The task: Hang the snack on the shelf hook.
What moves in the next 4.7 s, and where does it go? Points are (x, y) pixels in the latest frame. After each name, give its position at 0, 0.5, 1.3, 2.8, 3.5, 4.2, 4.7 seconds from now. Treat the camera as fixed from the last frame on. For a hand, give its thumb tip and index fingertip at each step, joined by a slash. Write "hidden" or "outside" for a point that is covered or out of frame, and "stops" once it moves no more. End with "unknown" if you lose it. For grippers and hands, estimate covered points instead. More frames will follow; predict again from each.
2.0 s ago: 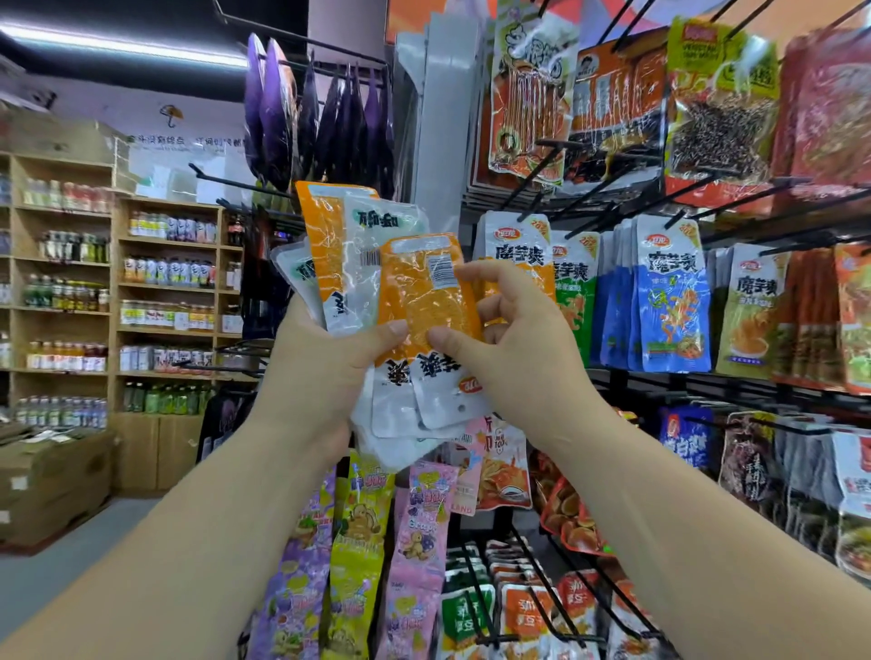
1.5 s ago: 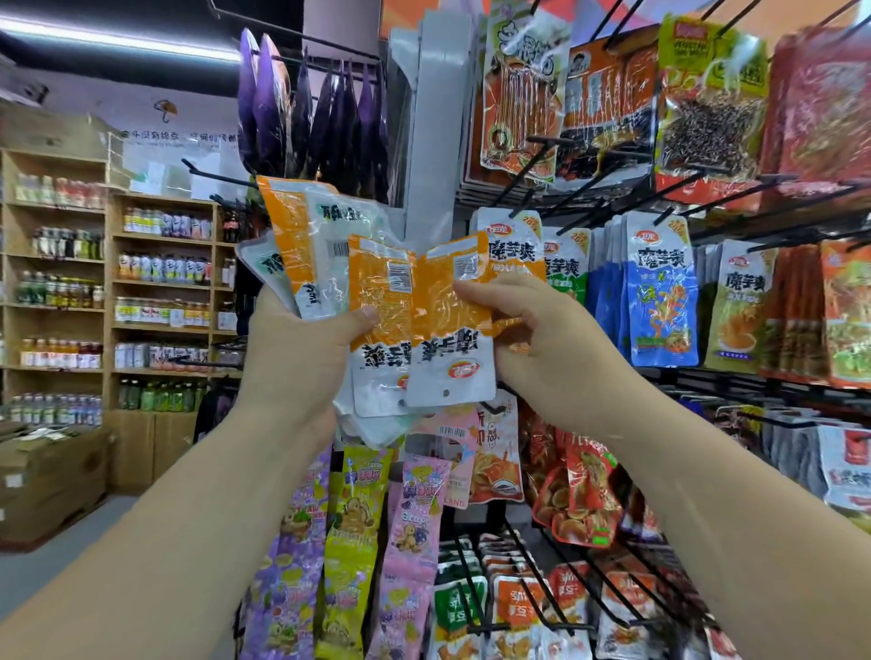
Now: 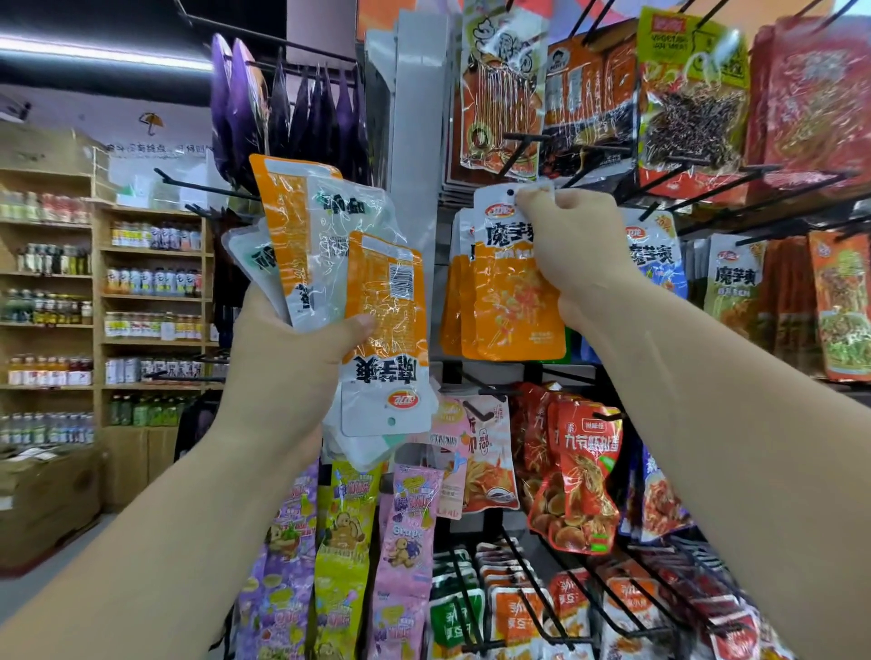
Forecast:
orange konjac snack packet: (506, 268) (496, 268) (491, 282) (465, 282) stops
orange konjac snack packet: (389, 337) (386, 337) (381, 341) (524, 259) (516, 265) (505, 264) (503, 280)
orange konjac snack packet: (296, 249) (294, 248) (282, 250) (316, 260) (324, 252) stops
translucent white and green snack pouch: (336, 283) (333, 281) (325, 288) (383, 330) stops
translucent white and green snack pouch: (264, 270) (262, 268) (251, 275) (282, 276) stops

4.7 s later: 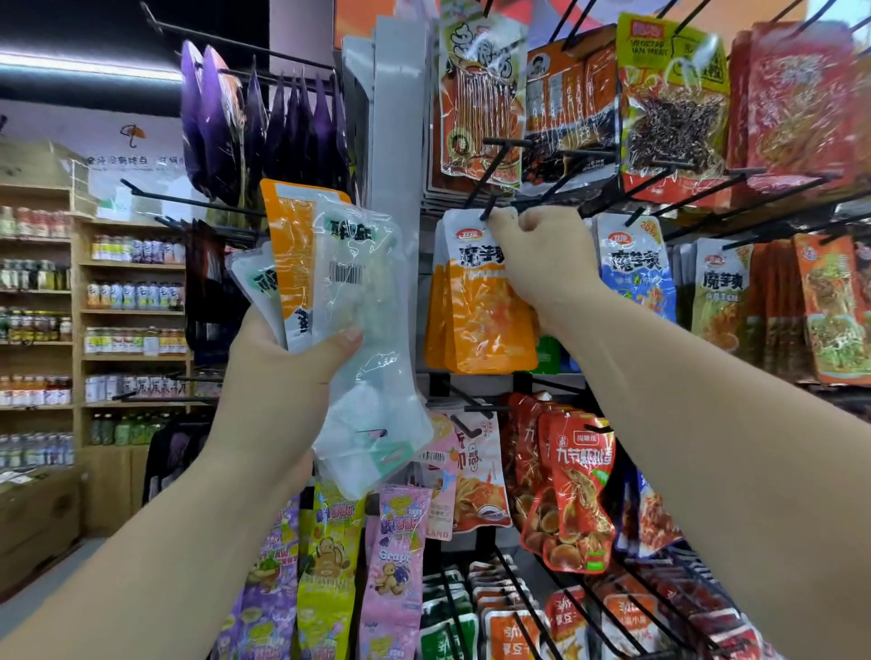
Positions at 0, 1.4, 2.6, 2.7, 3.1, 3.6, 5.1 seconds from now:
orange konjac snack packet: (295, 267) (393, 422) outside outside outside outside outside
translucent white and green snack pouch: (366, 346) (459, 546) hidden outside outside outside outside
translucent white and green snack pouch: (259, 288) (343, 448) outside outside outside outside outside
left hand: (358, 331)/(334, 281) (417, 491)/(426, 456) outside outside outside outside outside
right hand: (497, 208)/(528, 251) (456, 494)/(497, 438) unknown

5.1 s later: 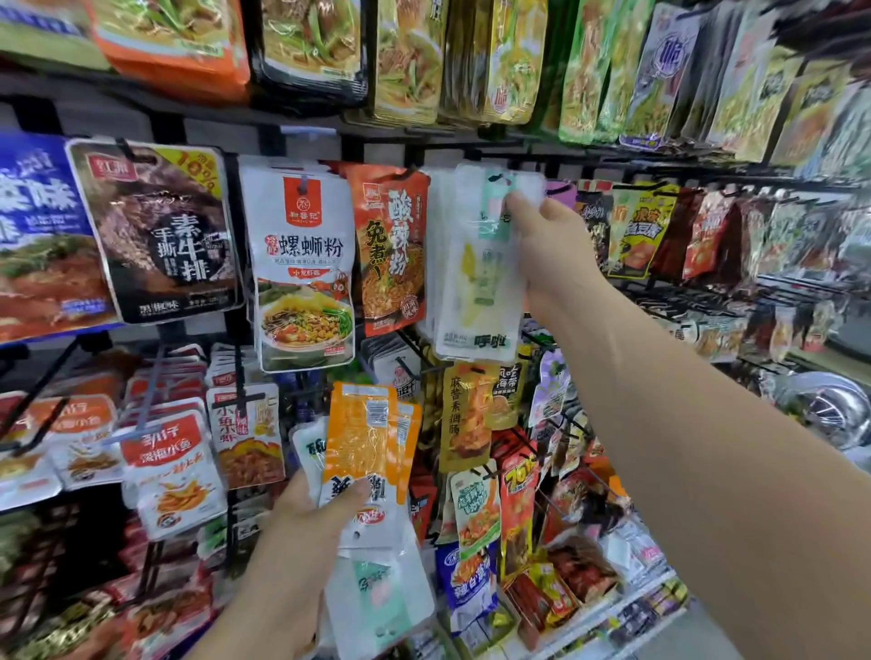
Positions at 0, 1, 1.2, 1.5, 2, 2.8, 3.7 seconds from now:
orange konjac snack packet: (363, 463) (362, 486) (410, 503) (465, 543) (563, 593) outside hidden
orange konjac snack packet: (407, 456) (412, 477) (421, 497) (437, 527) (466, 584) outside hidden
translucent white and green snack pouch: (365, 551) (357, 592) (387, 599) (432, 624) outside outside hidden
left hand: (371, 469)/(357, 443) (369, 505)/(366, 470) (411, 543)/(402, 488) (469, 578)/(443, 514) (450, 613)/(436, 561) outside unknown
right hand: (506, 196)/(494, 213) (492, 280)/(522, 263) (468, 425)/(497, 410) (461, 504)/(487, 481) (569, 519)/(584, 531) outside unknown

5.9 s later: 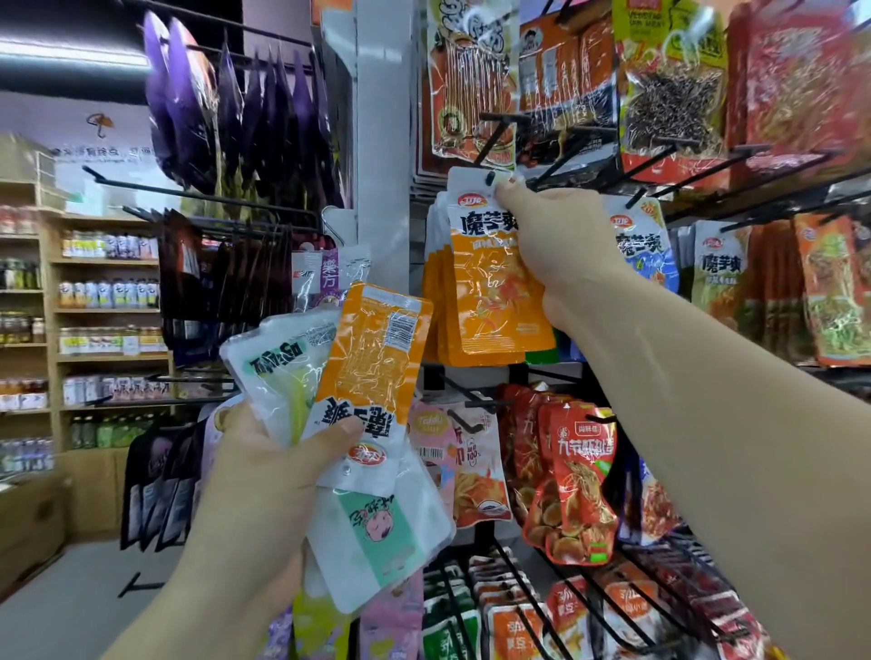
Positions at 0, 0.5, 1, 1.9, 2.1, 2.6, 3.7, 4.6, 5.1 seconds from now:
orange konjac snack packet: (495, 263) (478, 280) (458, 278) (458, 278) (458, 278) (458, 278) hidden hidden hidden
orange konjac snack packet: hidden hidden (367, 367) (529, 279) (512, 278) (497, 262) (479, 276) (479, 280) (497, 287)
translucent white and green snack pouch: hidden hidden (320, 449) (362, 383) (365, 384) (354, 388) (346, 404) (358, 421) (374, 658)
right hand: (507, 182)/(548, 221) (489, 206)/(512, 268) (432, 341)/(371, 281) (519, 264)/(528, 215) (514, 208)/(510, 217) (516, 171)/(535, 202) (452, 260)/(474, 212) (453, 273)/(480, 222) (406, 546)/(468, 434)

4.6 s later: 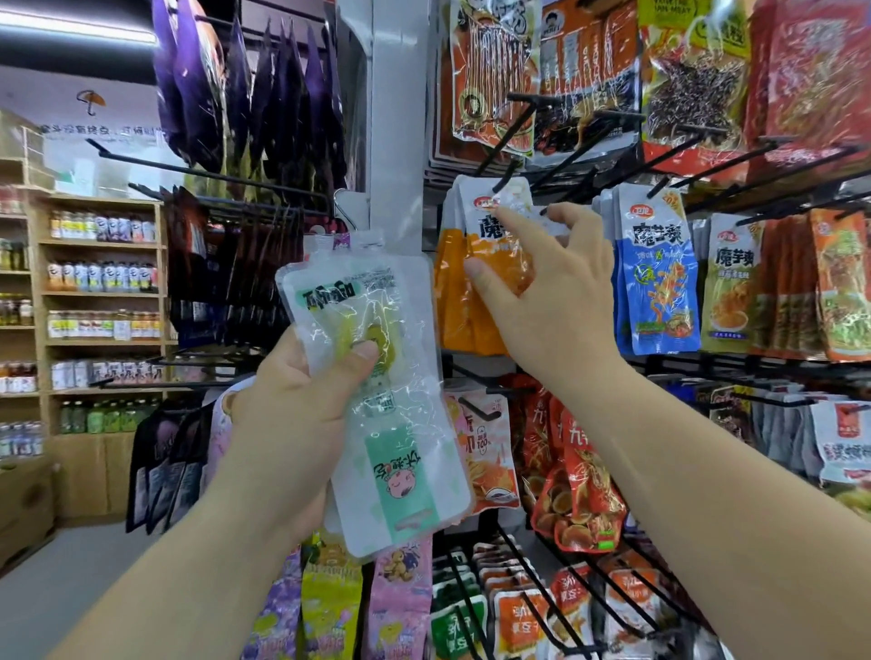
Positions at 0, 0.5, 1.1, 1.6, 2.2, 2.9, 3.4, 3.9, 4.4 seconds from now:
orange konjac snack packet: (497, 267) (516, 274) (516, 274) hidden hidden hidden hidden hidden hidden
translucent white and green snack pouch: (378, 406) (403, 640) outside outside outside outside outside outside outside
translucent white and green snack pouch: hidden (425, 434) outside outside outside outside outside outside outside
left hand: (371, 347)/(375, 318) (425, 584)/(434, 504) outside outside outside outside outside outside outside
right hand: (473, 259)/(500, 207) (435, 529)/(495, 419) outside outside outside outside outside outside outside

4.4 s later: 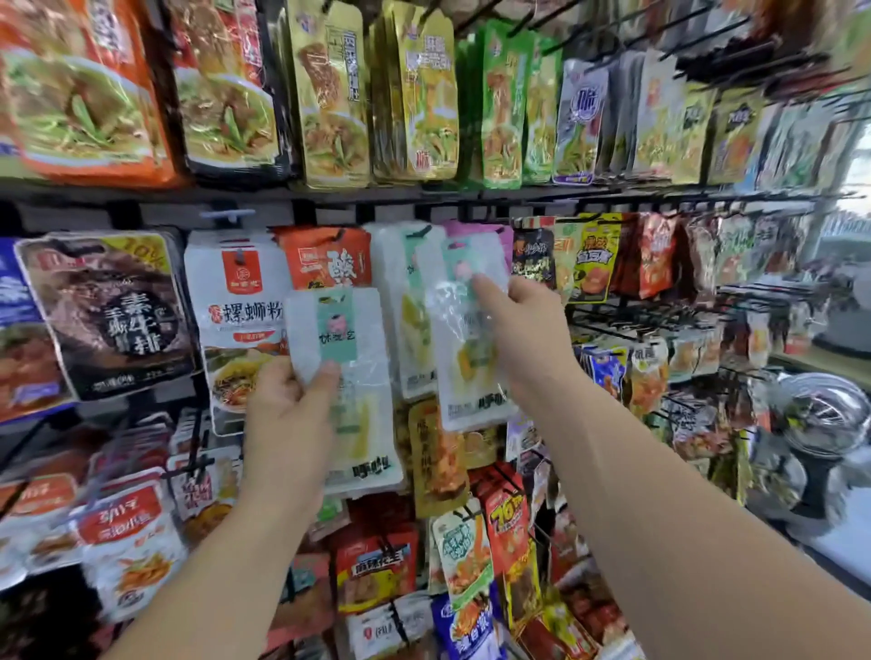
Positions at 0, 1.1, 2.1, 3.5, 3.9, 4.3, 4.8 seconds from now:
translucent white and green snack pouch: (470, 331) (424, 308) hidden hidden hidden hidden hidden
translucent white and green snack pouch: (346, 391) (356, 366) (430, 316) (410, 304) (406, 298) (421, 306) (426, 309)
left hand: (330, 363)/(332, 356) (346, 335)/(343, 330) (405, 291)/(396, 274) (410, 346)/(394, 278) (396, 342)/(389, 276) (412, 388)/(397, 318) (474, 630)/(445, 566)
right hand: (465, 273)/(483, 313) (434, 297)/(456, 283) (434, 299)/(449, 253) (405, 336)/(418, 271) (405, 336)/(418, 272) (446, 365)/(449, 319) (527, 612)/(531, 556)

